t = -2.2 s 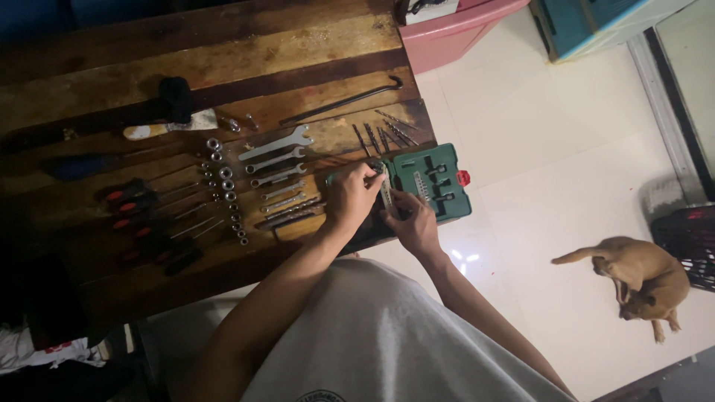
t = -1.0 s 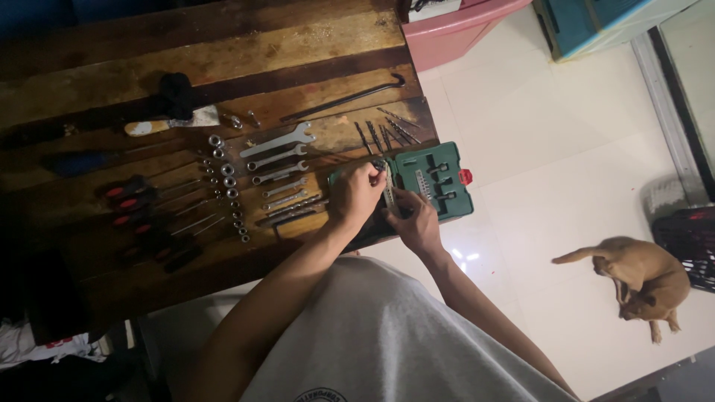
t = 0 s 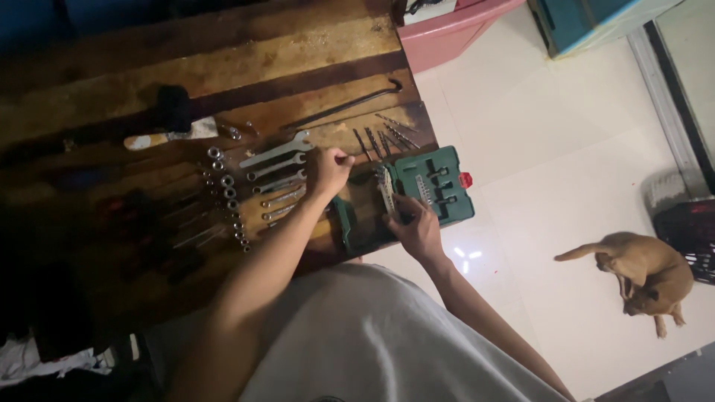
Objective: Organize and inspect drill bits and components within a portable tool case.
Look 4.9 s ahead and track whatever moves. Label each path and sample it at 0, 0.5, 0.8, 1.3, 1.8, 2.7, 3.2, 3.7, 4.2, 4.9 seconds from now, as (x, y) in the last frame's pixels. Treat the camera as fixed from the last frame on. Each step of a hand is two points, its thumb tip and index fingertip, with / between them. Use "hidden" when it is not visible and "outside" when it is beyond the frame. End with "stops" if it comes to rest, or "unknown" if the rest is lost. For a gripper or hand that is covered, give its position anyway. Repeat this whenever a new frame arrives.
dark twist drill bit: (362, 144) (362, 144) (362, 144) (360, 149) (341, 160) (367, 193) (356, 179) (359, 177) (364, 180) (367, 183)
left hand: (354, 156)/(348, 160) (366, 132)/(347, 132) (363, 137)/(346, 135) (355, 141)/(346, 141) (337, 158)/(333, 156) (369, 192)/(364, 190) (373, 186)/(366, 187) (372, 186)/(365, 186) (375, 191)/(367, 190) (383, 189)/(375, 186)

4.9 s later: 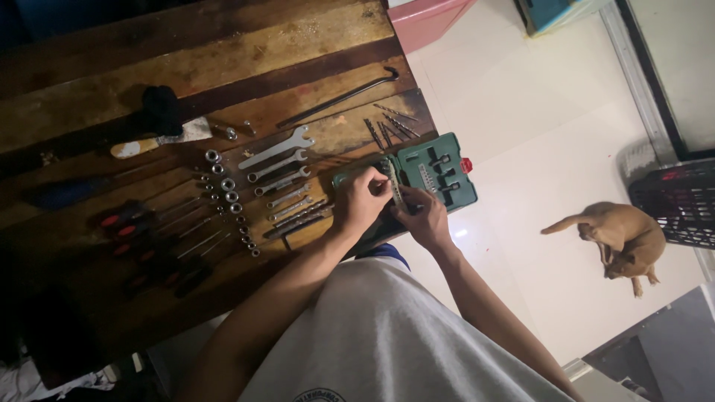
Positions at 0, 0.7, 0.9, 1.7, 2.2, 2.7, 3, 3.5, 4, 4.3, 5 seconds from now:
dark twist drill bit: (373, 134) (373, 134) (373, 134) (373, 134) (373, 134) (373, 134) (373, 134) (373, 134) (373, 134) (373, 134) (363, 167)
left hand: (390, 181)/(382, 179) (392, 179)/(384, 179) (392, 178)/(384, 179) (379, 183)/(372, 177) (363, 142)/(364, 136) (359, 142)/(367, 133) (363, 138)/(366, 135) (363, 138)/(369, 136) (358, 138)/(362, 137) (351, 137)/(361, 135) (356, 169)/(355, 167)

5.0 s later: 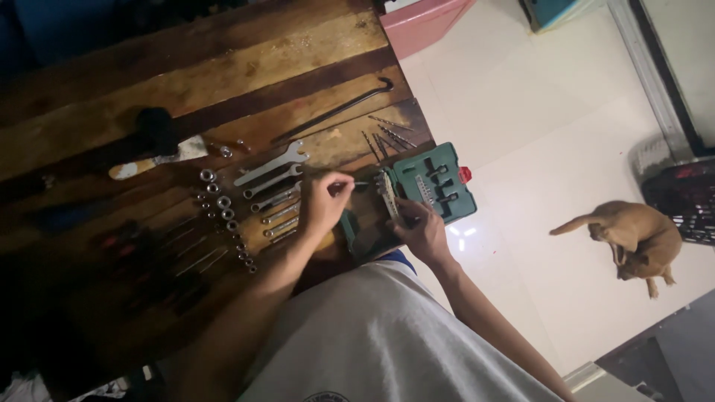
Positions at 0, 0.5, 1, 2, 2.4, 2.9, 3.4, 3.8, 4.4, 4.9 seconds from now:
dark twist drill bit: (360, 183) (373, 198) (378, 200) (382, 199) stops
left hand: (353, 184)/(353, 182) (378, 199)/(370, 190) (383, 200)/(371, 186) (387, 197)/(376, 184) (390, 198)/(377, 173) (391, 197)/(376, 168) (389, 195)/(373, 170) (391, 195)/(377, 168) (391, 196)/(378, 174) (391, 196)/(380, 176)

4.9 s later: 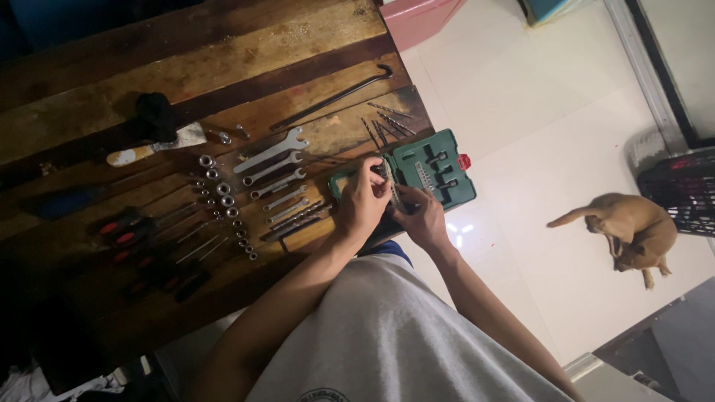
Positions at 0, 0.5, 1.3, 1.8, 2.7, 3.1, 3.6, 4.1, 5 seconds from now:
silver twist drill bit: (370, 133) (370, 133) (370, 133) (370, 133) (370, 133) (370, 133) (370, 133) (370, 136) (369, 191)
left hand: (391, 181)/(380, 160) (392, 182)/(380, 161) (393, 183)/(382, 165) (393, 180)/(382, 166) (363, 139)/(364, 129) (363, 126)/(369, 119) (361, 126)/(360, 123) (356, 132)/(362, 127) (358, 195)/(347, 185)

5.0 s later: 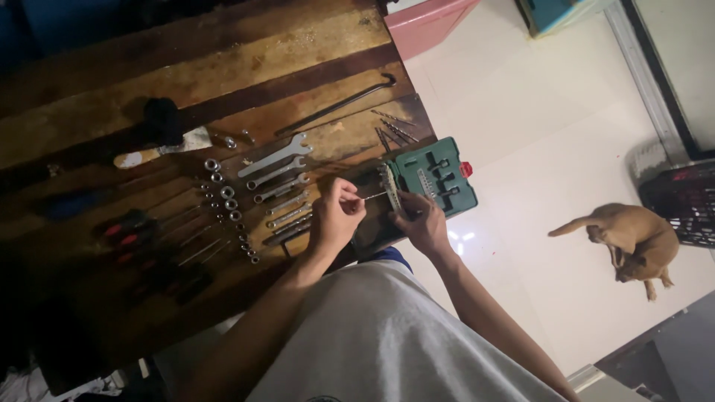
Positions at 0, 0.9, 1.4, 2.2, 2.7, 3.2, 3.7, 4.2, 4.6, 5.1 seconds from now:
left hand: (362, 201)/(352, 190) (372, 202)/(360, 196) (372, 201)/(360, 194) (372, 203)/(360, 197) (371, 205)/(360, 198) (369, 203)/(359, 199) (367, 202)/(358, 200) (368, 204)/(360, 201) (368, 200)/(360, 197) (376, 195)/(370, 187)

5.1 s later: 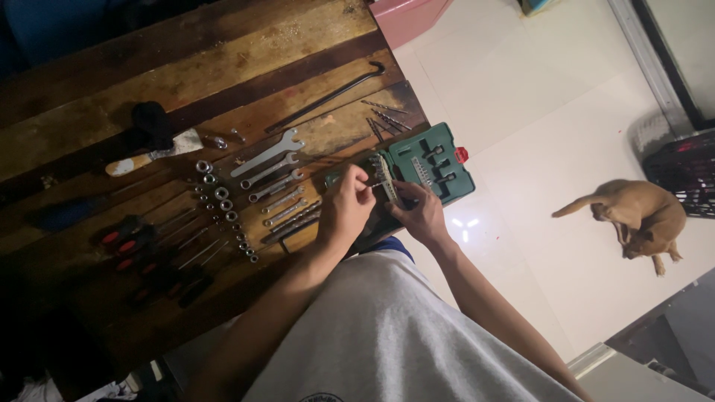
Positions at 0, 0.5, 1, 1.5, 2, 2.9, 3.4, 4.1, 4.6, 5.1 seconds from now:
left hand: (369, 187)/(362, 179) (384, 188)/(382, 176) (383, 184)/(383, 169) (379, 189)/(379, 173) (382, 184)/(377, 172) (386, 185)/(377, 185) (387, 194)/(377, 192) (387, 195)/(378, 194) (390, 189)/(382, 190) (393, 192)/(384, 177)

